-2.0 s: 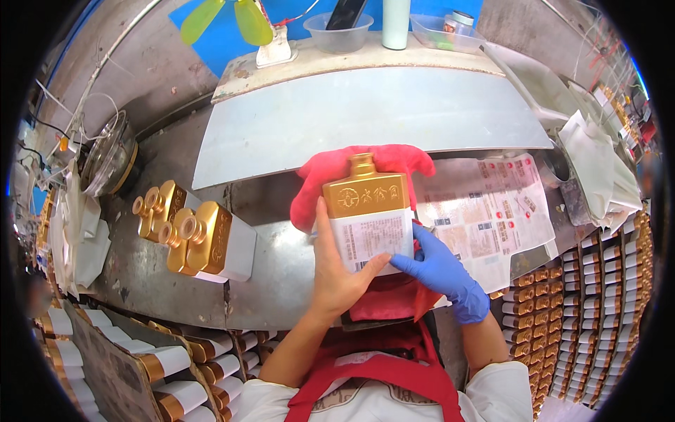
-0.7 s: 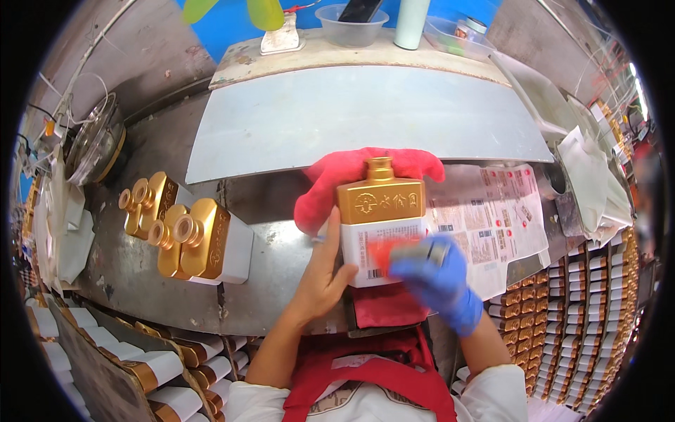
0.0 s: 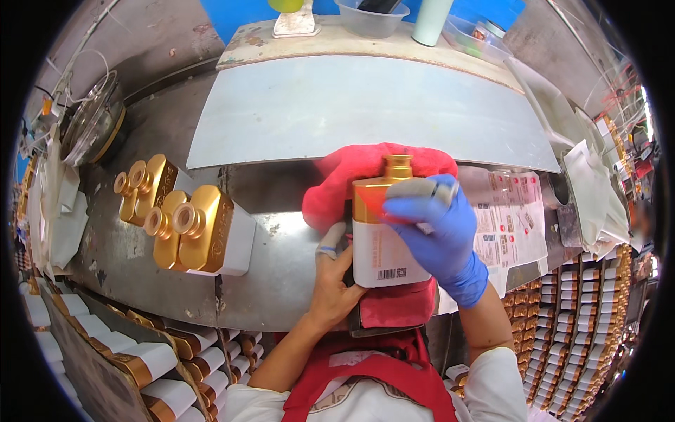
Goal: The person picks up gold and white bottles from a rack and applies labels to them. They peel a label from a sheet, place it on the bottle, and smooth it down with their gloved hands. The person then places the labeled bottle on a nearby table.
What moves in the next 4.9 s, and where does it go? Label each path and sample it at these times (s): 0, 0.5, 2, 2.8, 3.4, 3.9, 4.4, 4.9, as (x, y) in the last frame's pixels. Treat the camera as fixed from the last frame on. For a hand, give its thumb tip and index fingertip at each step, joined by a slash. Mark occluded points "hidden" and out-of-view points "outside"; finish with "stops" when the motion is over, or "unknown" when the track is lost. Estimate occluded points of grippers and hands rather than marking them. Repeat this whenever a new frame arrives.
gold and white bottle: (392, 226) (391, 230) (381, 235) (370, 234) (370, 234) (373, 236) (376, 235) (394, 228)
red plastic squeegee: (378, 203) (414, 260) (529, 248) (535, 268) (532, 254) (529, 236) (542, 241) (540, 299)
clear label with red logo: hidden hidden (523, 224) (523, 224) (523, 224) (527, 225) (536, 223) (540, 256)
left hand: (374, 278)/(366, 241) (375, 275)/(365, 247) (362, 288)/(340, 236) (351, 281)/(333, 238) (351, 279)/(333, 238) (352, 283)/(334, 241) (355, 284)/(336, 242) (439, 329)/(424, 260)
right hand: (387, 237)/(384, 223) (426, 280)/(425, 277) (530, 225)/(544, 219) (539, 247)/(555, 246) (528, 231)/(550, 223) (528, 218)/(534, 220) (545, 218)/(547, 218) (530, 264)/(530, 257)

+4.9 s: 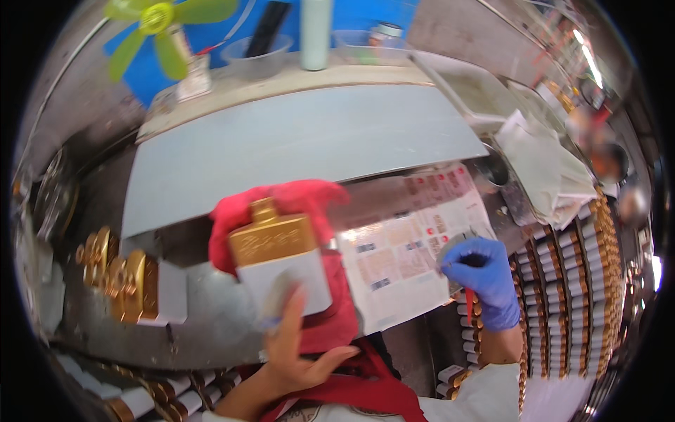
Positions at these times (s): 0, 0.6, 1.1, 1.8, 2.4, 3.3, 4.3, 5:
red plastic squeegee: (469, 304) (395, 301) (332, 292) (338, 321) (336, 296) (338, 319) (348, 317) (359, 305)
clear label with red logo: (448, 260) (319, 353) (283, 295) (293, 285) (288, 289) (289, 284) stops
left hand: (349, 352)/(296, 289) (312, 357)/(308, 347) (269, 290)/(256, 288) (284, 288)/(235, 246) (270, 285)/(233, 248) (279, 277)/(235, 237) (264, 279)/(224, 236) (266, 283)/(230, 238)
right hand: (445, 268)/(444, 261) (334, 360)/(328, 336) (303, 284)/(311, 279) (310, 295)/(332, 246) (304, 306)/(322, 256) (309, 289)/(322, 252) (317, 283)/(326, 249) (334, 269)/(329, 249)

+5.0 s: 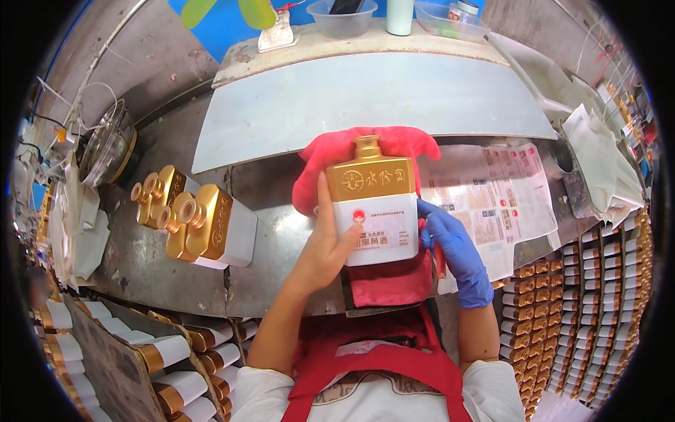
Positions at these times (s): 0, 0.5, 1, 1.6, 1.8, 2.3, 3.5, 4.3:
red plastic squeegee: (439, 261) (429, 262) (421, 257) (431, 267) (455, 230) (400, 239) (393, 229) (389, 229)
left hand: (356, 225)/(321, 177) (329, 209)/(314, 177) (369, 224)/(320, 180) (357, 223)/(321, 178) (354, 237)/(320, 190) (373, 274)/(323, 208) (377, 269)/(327, 209) (369, 278)/(324, 215)
right hand: (422, 220)/(415, 203) (407, 224)/(419, 189) (392, 223)/(407, 187) (411, 223)/(413, 203) (472, 202)/(448, 201) (401, 254)/(412, 216) (395, 241)/(398, 208) (391, 237)/(392, 208)

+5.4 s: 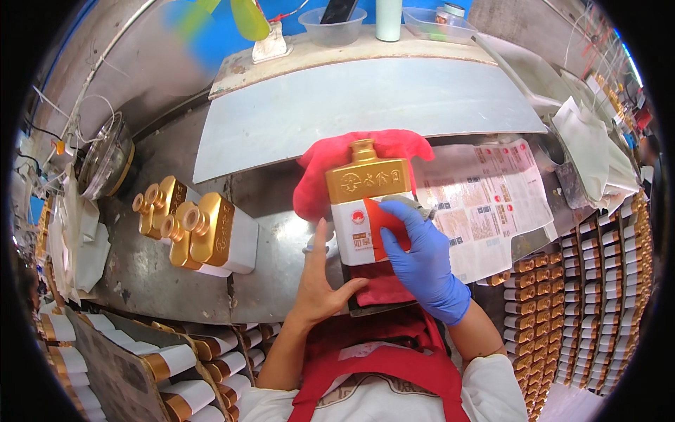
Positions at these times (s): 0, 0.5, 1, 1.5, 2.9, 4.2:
red plastic squeegee: (386, 228) (441, 257) (419, 256) (452, 240) (409, 259) (551, 251)
clear label with red logo: (366, 229) (380, 230) stops
left hand: (365, 284)/(322, 223) (339, 232)/(315, 190) (358, 224)/(333, 180) (353, 219)/(321, 178) (364, 298)/(358, 259) (317, 262)/(310, 237)
right hand: (388, 232)/(388, 203) (430, 218)/(432, 211) (400, 235)/(414, 204) (453, 208)/(444, 200) (425, 275)/(413, 272) (550, 224)/(553, 223)

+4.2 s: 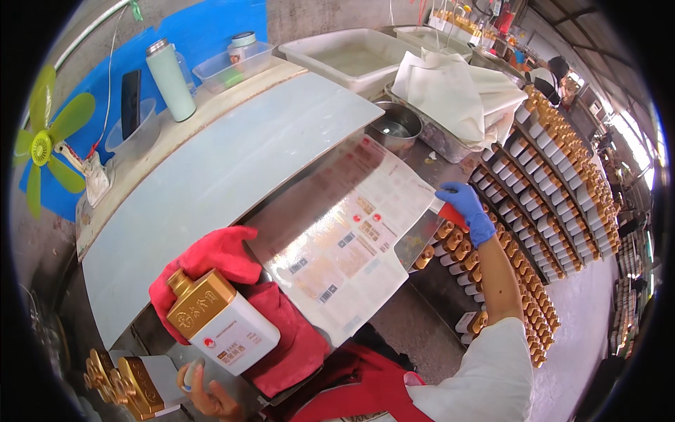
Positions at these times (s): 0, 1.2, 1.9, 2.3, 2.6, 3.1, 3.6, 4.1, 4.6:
red plastic squeegee: (452, 216) (301, 320) (227, 309) (227, 302) stops
small narrow label strip: (436, 205) (241, 305) (188, 295) (192, 293) stops
left hand: (214, 381)/(196, 366) (174, 342)/(179, 330) (181, 304)/(180, 301) (182, 299)/(182, 298) (182, 297)/(181, 299) (176, 297)/(173, 295) (182, 295)/(178, 276) stops
right hand: (435, 194)/(439, 189) (255, 302)/(258, 295) (198, 286)/(198, 282) (200, 282)/(203, 276) stops

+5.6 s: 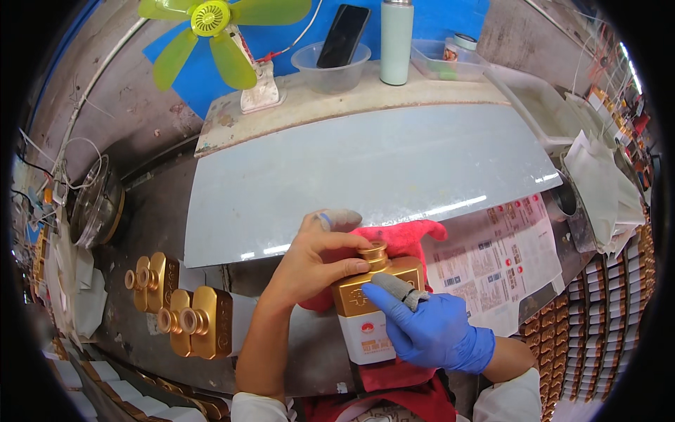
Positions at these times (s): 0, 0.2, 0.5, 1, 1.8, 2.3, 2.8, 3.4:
left hand: (366, 268)/(368, 245) (366, 269)/(367, 246) (364, 269)/(366, 247) (358, 273)/(362, 249) (354, 275)/(358, 250) (353, 279)/(357, 254) (350, 277)/(355, 250) (374, 264)/(364, 258)
right hand: (388, 322)/(368, 285) (393, 313)/(373, 279) (391, 316)/(381, 297) (407, 297)/(402, 289) (391, 261)/(381, 245) (385, 260)/(382, 249) (385, 253)/(375, 246) (427, 246)/(412, 243)

